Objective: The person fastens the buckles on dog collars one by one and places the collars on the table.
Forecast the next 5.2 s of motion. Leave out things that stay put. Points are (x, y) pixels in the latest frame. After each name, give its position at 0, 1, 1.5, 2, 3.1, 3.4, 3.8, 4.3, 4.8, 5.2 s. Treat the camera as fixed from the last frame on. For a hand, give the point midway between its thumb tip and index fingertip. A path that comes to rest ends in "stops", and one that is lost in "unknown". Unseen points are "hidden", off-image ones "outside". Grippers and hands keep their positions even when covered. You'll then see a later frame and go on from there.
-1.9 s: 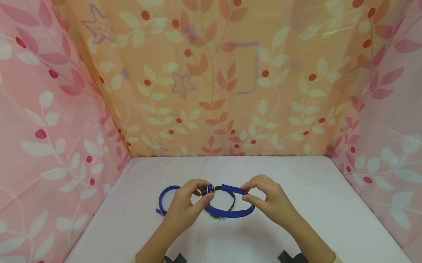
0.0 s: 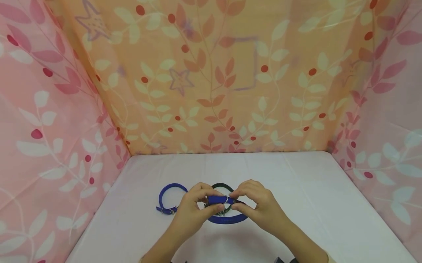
left hand: (223, 203) (223, 200) (220, 198) (226, 206) (226, 202) (225, 204) (225, 204) (219, 199) (207, 188) (222, 200)

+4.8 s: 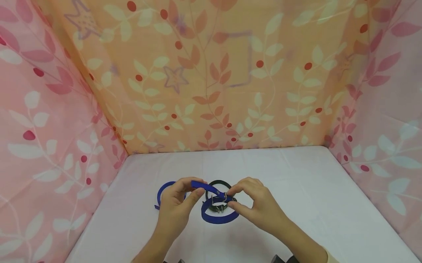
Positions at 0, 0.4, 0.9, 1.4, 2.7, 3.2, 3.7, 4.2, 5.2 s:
left hand: (203, 187) (218, 197) (219, 198) (221, 200) (226, 207) (227, 205) (227, 204) (224, 201) (225, 204)

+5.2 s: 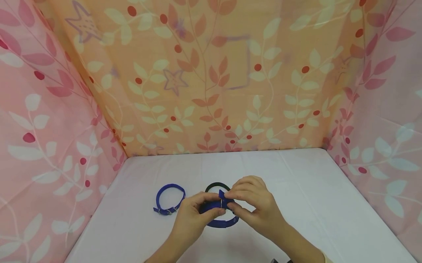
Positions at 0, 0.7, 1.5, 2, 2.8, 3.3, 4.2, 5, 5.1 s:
blue dog collar with metal buckle: (220, 212) (215, 210) (214, 212) (214, 212) (216, 208) (218, 209) (217, 199) (221, 194) (223, 192)
left hand: (223, 206) (220, 202) (221, 205) (221, 205) (220, 204) (222, 207) (209, 198) (203, 190) (204, 187)
right hand: (226, 202) (229, 201) (230, 207) (228, 203) (228, 203) (226, 207) (233, 201) (238, 198) (239, 197)

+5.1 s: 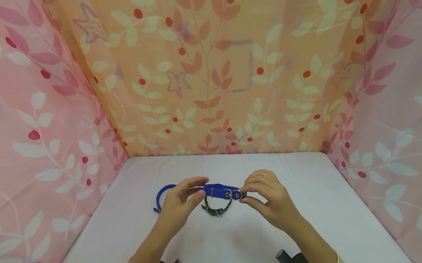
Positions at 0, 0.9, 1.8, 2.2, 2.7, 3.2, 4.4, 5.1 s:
blue dog collar with metal buckle: (224, 192) (226, 193) (224, 187) (228, 190) (233, 185) (249, 189) (261, 192) (261, 194)
left hand: (205, 187) (208, 191) (207, 186) (210, 189) (218, 186) (235, 189) (250, 193) (249, 196)
right hand: (240, 197) (244, 200) (244, 185) (245, 188) (250, 182) (263, 187) (273, 191) (273, 194)

